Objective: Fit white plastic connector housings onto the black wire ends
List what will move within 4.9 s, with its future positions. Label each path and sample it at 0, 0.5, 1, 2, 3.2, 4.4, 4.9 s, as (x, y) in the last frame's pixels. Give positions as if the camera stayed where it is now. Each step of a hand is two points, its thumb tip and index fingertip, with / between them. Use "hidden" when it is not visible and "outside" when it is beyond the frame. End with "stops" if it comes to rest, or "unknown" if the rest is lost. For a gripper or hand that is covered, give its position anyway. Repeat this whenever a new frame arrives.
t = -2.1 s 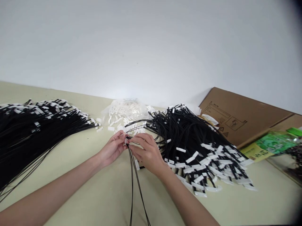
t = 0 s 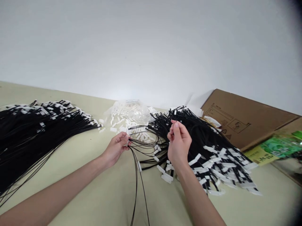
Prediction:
right hand: (175, 124)/(171, 123) (145, 139)/(143, 140) (148, 138)/(145, 139) (145, 140)/(141, 140) (140, 145)/(134, 143) (133, 151)/(129, 153) (136, 147)/(131, 149)

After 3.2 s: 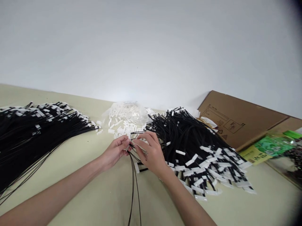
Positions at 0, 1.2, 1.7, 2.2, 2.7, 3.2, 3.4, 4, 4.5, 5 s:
white plastic connector housing: (128, 135) (126, 135) (126, 134) (122, 132) (123, 132) (124, 132) (124, 131) (125, 133) (126, 134) (129, 136)
left hand: (132, 140)/(130, 144) (130, 137)/(127, 142) (129, 137)/(127, 141) (127, 136)/(125, 140) (128, 136)/(125, 139) (127, 136)/(125, 139) (127, 136)/(125, 139) (128, 136)/(127, 140) (129, 137)/(127, 142) (132, 141)/(129, 146)
right hand: (138, 146)/(132, 144) (131, 152)/(127, 155) (134, 148)/(129, 150) unknown

